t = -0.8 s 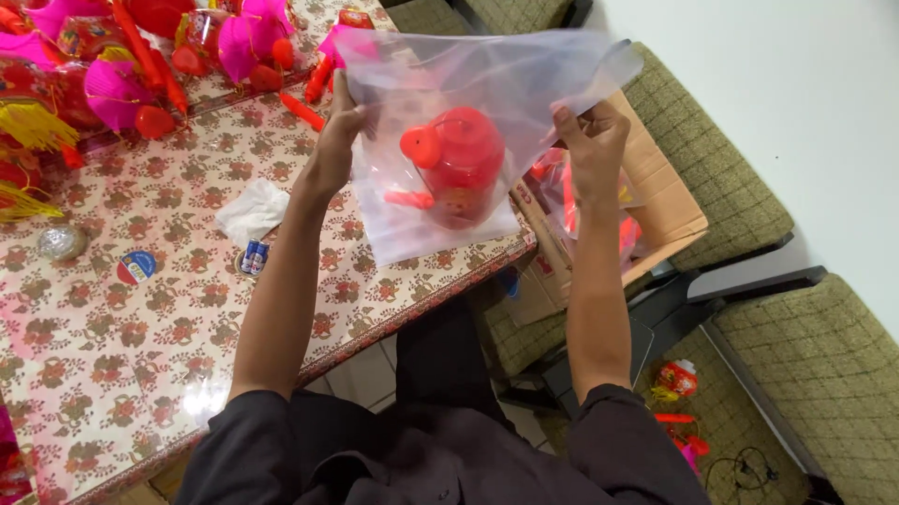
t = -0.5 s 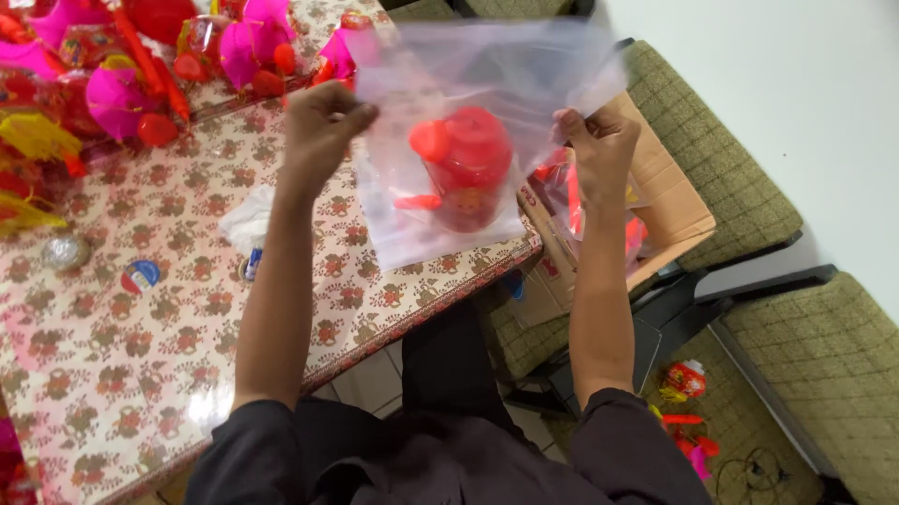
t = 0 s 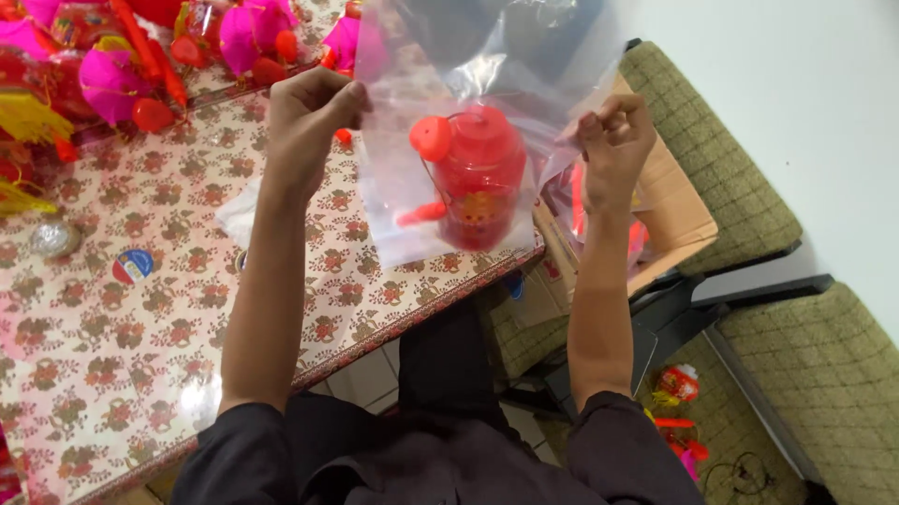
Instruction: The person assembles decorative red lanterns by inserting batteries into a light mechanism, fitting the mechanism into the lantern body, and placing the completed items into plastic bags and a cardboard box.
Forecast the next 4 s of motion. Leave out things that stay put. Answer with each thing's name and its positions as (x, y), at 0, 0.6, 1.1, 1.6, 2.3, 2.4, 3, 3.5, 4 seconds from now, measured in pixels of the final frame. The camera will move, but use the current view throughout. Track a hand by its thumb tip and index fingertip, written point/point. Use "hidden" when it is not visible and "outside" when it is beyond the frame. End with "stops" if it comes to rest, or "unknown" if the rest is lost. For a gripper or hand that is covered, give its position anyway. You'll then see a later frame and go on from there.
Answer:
red lantern in a clear plastic bag: (475, 163) (463, 171) (463, 184) (468, 155) (626, 193) (626, 213) (597, 224) (610, 208) (610, 208)
left hand: (366, 89)/(362, 88) (358, 110)/(364, 87) (369, 144)/(369, 122) (368, 82)/(374, 90) (613, 134)/(612, 106) (639, 172)/(642, 125) (625, 199)/(635, 160) (475, 215)/(468, 181) (419, 263)/(420, 224)
right hand: (586, 110)/(598, 110) (570, 128)/(562, 121) (566, 150)/(568, 143) (591, 112)/(582, 105) (735, 185)/(728, 190) (736, 212)/(727, 215) (642, 229)/(663, 200) (545, 222)/(548, 202) (309, 162)/(311, 154)

